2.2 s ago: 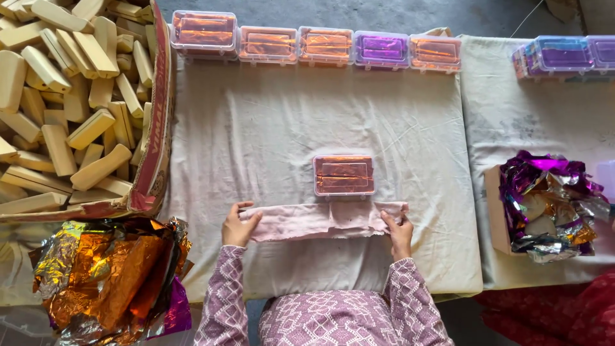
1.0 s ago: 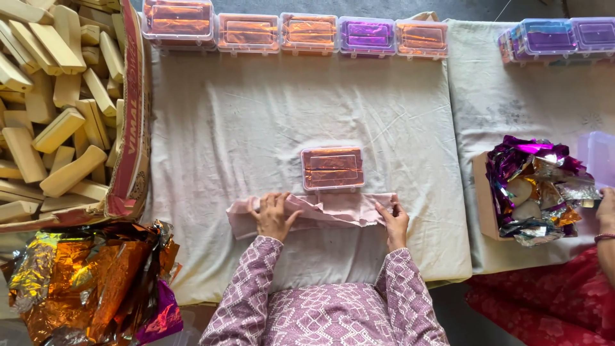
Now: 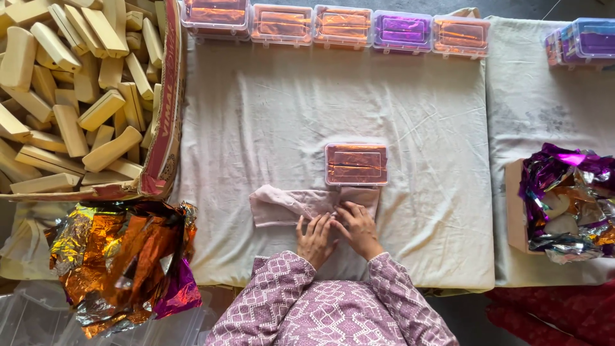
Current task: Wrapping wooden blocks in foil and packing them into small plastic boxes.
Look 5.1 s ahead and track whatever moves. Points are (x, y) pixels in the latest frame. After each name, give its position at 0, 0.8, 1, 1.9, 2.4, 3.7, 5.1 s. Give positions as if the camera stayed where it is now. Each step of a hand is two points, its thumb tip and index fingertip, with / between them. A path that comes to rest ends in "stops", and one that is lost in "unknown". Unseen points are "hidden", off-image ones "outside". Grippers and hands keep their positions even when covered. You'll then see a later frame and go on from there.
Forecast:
pink cloth: (313, 206) (310, 207) (308, 207) (344, 204) (343, 206) (324, 201) (350, 177)
left hand: (339, 243)/(331, 217) (266, 220)/(245, 212) (264, 218)/(240, 203) (335, 213)/(334, 202) (324, 208)/(305, 190) (331, 228)/(315, 210) (341, 189)/(323, 156)
right hand: (337, 219)/(343, 202) (354, 209)/(351, 199) (350, 215)/(348, 206) (365, 200)/(359, 200) (359, 207)/(384, 189) (336, 207)/(334, 198) (341, 187)/(347, 163)

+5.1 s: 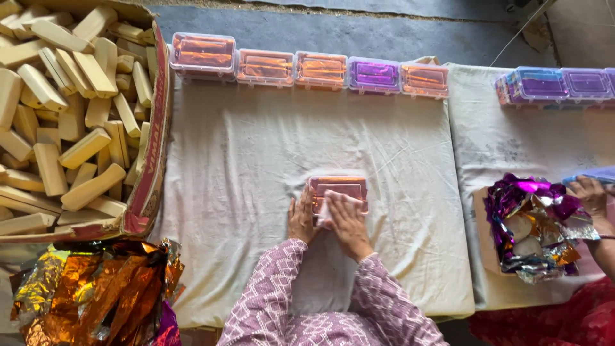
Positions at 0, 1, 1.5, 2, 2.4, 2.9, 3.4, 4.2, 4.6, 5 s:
pink cloth: (336, 207) (322, 192) (331, 189) (355, 189) (341, 206) (319, 192) (358, 194) (326, 197) (349, 195) (349, 187)
right hand: (328, 217)/(332, 193) (313, 203)/(319, 181) (322, 195)/(332, 174) (342, 197)/(350, 175) (332, 218)/(339, 194) (309, 205)/(316, 180) (347, 205)/(358, 184) (316, 210)/(319, 188) (343, 205)/(345, 185) (335, 195)/(345, 172)

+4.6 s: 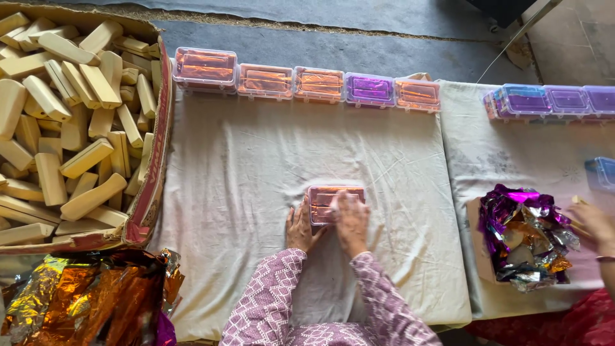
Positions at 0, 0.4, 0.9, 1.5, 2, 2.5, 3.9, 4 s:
pink cloth: (343, 204) (343, 196) (329, 215) (316, 202) (337, 200) (347, 198) (355, 200) (355, 199)
right hand: (338, 214)/(339, 194) (329, 204)/(339, 181) (319, 230)/(324, 206) (306, 214)/(311, 191) (326, 204)/(335, 185) (336, 206)/(345, 184) (346, 209)/(362, 189) (348, 206)/(365, 187)

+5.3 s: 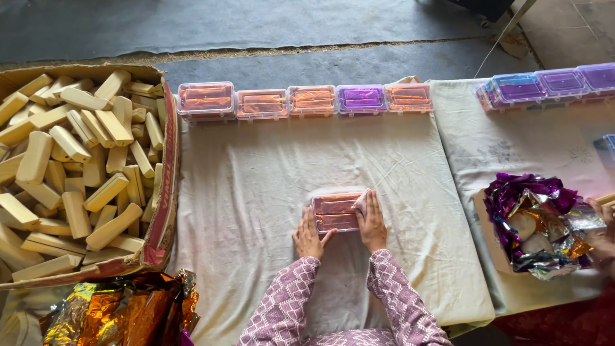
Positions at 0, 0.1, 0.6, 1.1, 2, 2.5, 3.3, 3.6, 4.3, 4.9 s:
pink cloth: (361, 204) (366, 206) (374, 206) (379, 209) (388, 224) (388, 226) (392, 228) stops
clear plastic box of orange foil-wrapped blocks: (340, 212) (340, 213) (343, 213) (348, 213) (341, 216) (297, 140) (278, 108) (275, 107) (272, 100) (267, 100)
left hand: (339, 234)/(309, 207) (335, 227)/(308, 208) (329, 225)/(303, 209) (332, 219)/(319, 209) (320, 219)/(316, 213) (279, 146)/(267, 149) (285, 125)/(281, 112) (284, 123)/(286, 114) (277, 121)/(280, 108) (312, 148)/(299, 131)
right hand: (355, 210)/(371, 191) (359, 211)/(373, 195) (369, 211)/(380, 200) (374, 211)/(381, 202) (395, 215)/(387, 211) (394, 218)/(386, 214) (397, 222)/(390, 217) stops

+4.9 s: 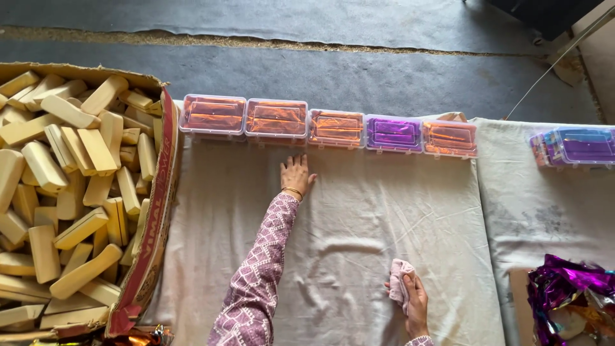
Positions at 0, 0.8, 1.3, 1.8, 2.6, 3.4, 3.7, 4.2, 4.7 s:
pink cloth: (401, 282) (403, 283) (402, 276) (393, 263) (387, 259) (384, 251) (386, 252) (389, 256) (387, 263)
pair of wooden blocks: (81, 228) (81, 228) (81, 228) (81, 228) (81, 228) (81, 228) (81, 228) (67, 235) (83, 227)
left hand: (316, 175)/(303, 154) (313, 172)/(301, 151) (337, 251)/(319, 219) outside/(348, 345) (119, 265)/(53, 239) outside (54, 237)/(4, 225) (70, 225)/(58, 228) (94, 219)/(83, 208)
right hand: (408, 277)/(401, 270) (411, 279)/(404, 272) (409, 269)/(403, 261) (399, 255)/(393, 247) (393, 250)/(387, 244) (390, 240)/(380, 234) (393, 241)/(384, 235) (396, 248)/(390, 242) (394, 256)/(389, 250)

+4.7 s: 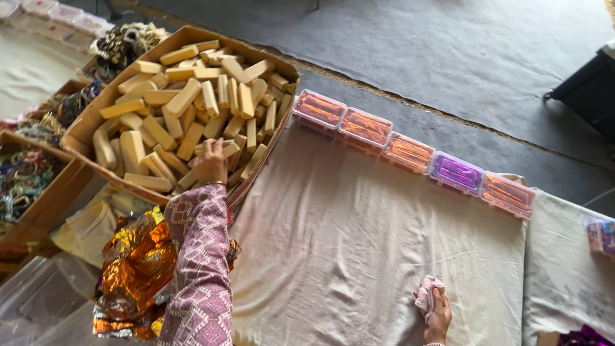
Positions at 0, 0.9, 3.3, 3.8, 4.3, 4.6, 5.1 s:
pink cloth: (427, 294) (431, 291) (436, 289) (439, 292) (440, 292) (438, 292) (389, 280)
pair of wooden blocks: (217, 149) (374, 266) (393, 268) stops
left hand: (220, 150)/(219, 138) (375, 277)/(371, 260) outside unknown
right hand: (436, 289)/(432, 284) (441, 285)/(436, 280) (447, 284)/(441, 279) (449, 286)/(442, 281) (450, 287)/(443, 283) (447, 287)/(442, 282) (382, 291)/(394, 272)

